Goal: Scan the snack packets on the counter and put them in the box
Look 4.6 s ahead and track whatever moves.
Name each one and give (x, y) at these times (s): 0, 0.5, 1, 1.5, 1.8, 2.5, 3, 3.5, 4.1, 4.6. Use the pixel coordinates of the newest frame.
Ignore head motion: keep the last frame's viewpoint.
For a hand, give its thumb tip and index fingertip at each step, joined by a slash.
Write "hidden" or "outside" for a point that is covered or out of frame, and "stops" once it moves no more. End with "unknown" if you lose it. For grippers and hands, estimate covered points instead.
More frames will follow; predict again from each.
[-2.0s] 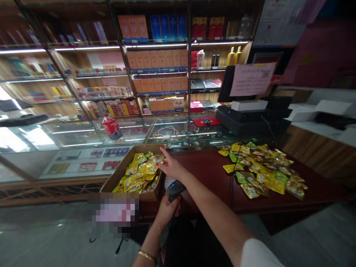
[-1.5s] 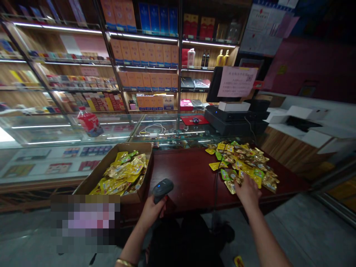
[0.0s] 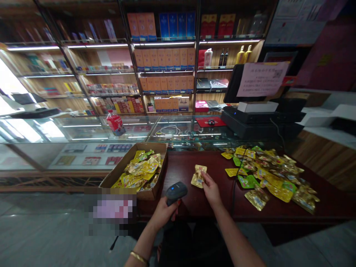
gold foil snack packet: (199, 177) (197, 176) (153, 153) hidden hidden hidden hidden hidden hidden hidden
gold foil snack packet: (256, 198) (256, 198) (256, 198) (254, 194) (254, 192) (198, 175) (195, 176) (191, 178) stops
right hand: (202, 182)/(200, 172) (200, 182)/(199, 172) (164, 151)/(164, 142) (252, 192)/(265, 187) (248, 192)/(252, 182) (200, 182)/(199, 172) (199, 184)/(196, 174) (196, 186)/(194, 173) stops

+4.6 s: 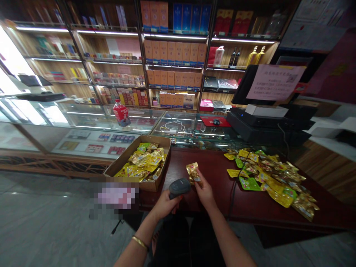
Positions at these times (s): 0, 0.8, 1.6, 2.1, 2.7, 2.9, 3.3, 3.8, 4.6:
gold foil snack packet: (193, 172) (199, 171) (178, 146) hidden hidden hidden hidden hidden hidden
green snack packet: (250, 184) (250, 184) (250, 184) (252, 186) (256, 188) (231, 174) (201, 173) (201, 175) (205, 180)
left hand: (185, 196)/(179, 204) (190, 202)/(184, 209) (181, 187)/(177, 194) (181, 187)/(177, 197) (182, 188)/(177, 198) (183, 190)/(178, 198) (185, 195)/(178, 202) (184, 196)/(178, 204) (181, 195)/(178, 203)
right hand: (196, 183)/(195, 170) (199, 180)/(200, 169) (176, 152)/(183, 139) (244, 171)/(249, 165) (248, 184)/(255, 180) (227, 176)/(227, 171) (202, 178)/(198, 171) (202, 177)/(199, 170) (204, 178)/(204, 170)

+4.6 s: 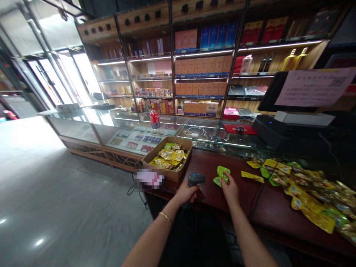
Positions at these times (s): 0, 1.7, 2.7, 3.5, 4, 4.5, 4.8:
yellow snack packet: (252, 177) (228, 173) (221, 168) (191, 142) hidden hidden hidden
yellow snack packet: (253, 165) (253, 165) (253, 165) (253, 165) (249, 164) (229, 175) (221, 173)
left hand: (199, 187)/(196, 193) (200, 184)/(194, 192) (202, 186)/(195, 194) (200, 182)/(194, 192) (199, 182)/(194, 192) (201, 184)/(195, 192) (197, 180)/(194, 189)
right hand: (221, 178)/(223, 172) (232, 170)/(231, 173) (225, 173)/(221, 170) (198, 142)/(197, 141) (236, 165)/(241, 165) (228, 177)/(234, 173) (225, 177)/(224, 169)

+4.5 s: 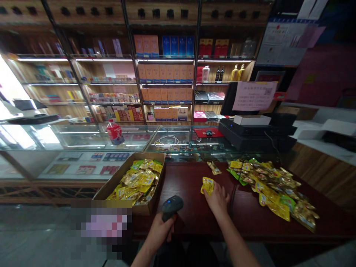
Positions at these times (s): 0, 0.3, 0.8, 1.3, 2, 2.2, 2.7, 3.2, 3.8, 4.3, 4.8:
yellow snack packet: (207, 185) (199, 187) (198, 189) (165, 169) hidden hidden hidden hidden hidden hidden hidden
gold foil snack packet: (214, 168) (214, 168) (214, 168) (214, 168) (205, 171) (204, 181) (200, 182) (196, 185) (151, 165) hidden hidden
yellow snack packet: (236, 165) (236, 165) (236, 165) (236, 165) (236, 165) (236, 165) (236, 165) (236, 165) (236, 165) (236, 164) (220, 177)
left hand: (179, 213)/(174, 225) (173, 211)/(172, 222) (172, 211)/(171, 227) (176, 210)/(174, 218) (176, 210)/(173, 219) (176, 211)/(173, 221) (180, 215)/(175, 224) (180, 217)/(174, 226) (179, 213)/(174, 221) (178, 212)/(173, 224) (179, 212)/(174, 225)
right hand: (207, 189)/(212, 183) (204, 192)/(202, 182) (202, 193)/(200, 185) (166, 174)/(167, 166) (207, 174)/(207, 173) (208, 183)/(209, 179) (204, 183)/(201, 184) (201, 183)/(197, 187) (168, 163)/(167, 167) (220, 169)/(226, 162) (214, 184)/(217, 183)

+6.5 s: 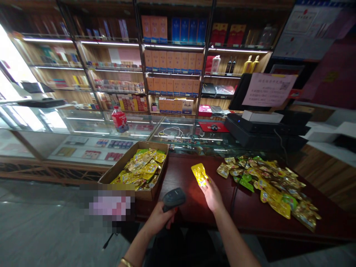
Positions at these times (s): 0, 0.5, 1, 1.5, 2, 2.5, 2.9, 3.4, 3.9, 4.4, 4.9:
yellow snack packet: (200, 175) (197, 177) (159, 157) stops
gold foil snack packet: (224, 171) (224, 171) (224, 171) (217, 170) (203, 176) (198, 177) (198, 178) (194, 180) (191, 182) (193, 179) (193, 184)
left hand: (179, 207)/(174, 218) (180, 204)/(176, 209) (179, 203)/(174, 207) (179, 203)/(175, 209) (181, 205)/(175, 214) (179, 205)/(173, 216) (179, 204)/(174, 213) (180, 204)/(174, 215) (182, 203)/(175, 216) (182, 205)/(176, 214) (181, 207)/(177, 213)
right hand: (208, 179)/(205, 174) (203, 179)/(203, 176) (169, 146)/(168, 148) (213, 171)/(212, 171) (205, 183)/(204, 174) (201, 185)/(199, 175) (203, 186)/(199, 176) (200, 188)/(195, 177) (198, 190)/(192, 178) (198, 186)/(196, 177) (196, 190)/(191, 188)

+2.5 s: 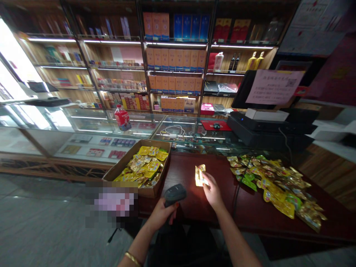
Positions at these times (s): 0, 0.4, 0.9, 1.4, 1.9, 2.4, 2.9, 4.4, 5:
gold foil snack packet: (200, 175) (200, 176) (196, 178) (193, 180) (195, 178) (195, 182) (212, 175) (205, 177) (136, 163)
right hand: (204, 183)/(201, 174) (205, 184)/(201, 174) (202, 186)/(197, 176) (200, 188)/(194, 176) (200, 184)/(198, 175) (198, 188)/(193, 187) (211, 181)/(210, 174) (201, 184)/(201, 177) (141, 169)/(139, 159)

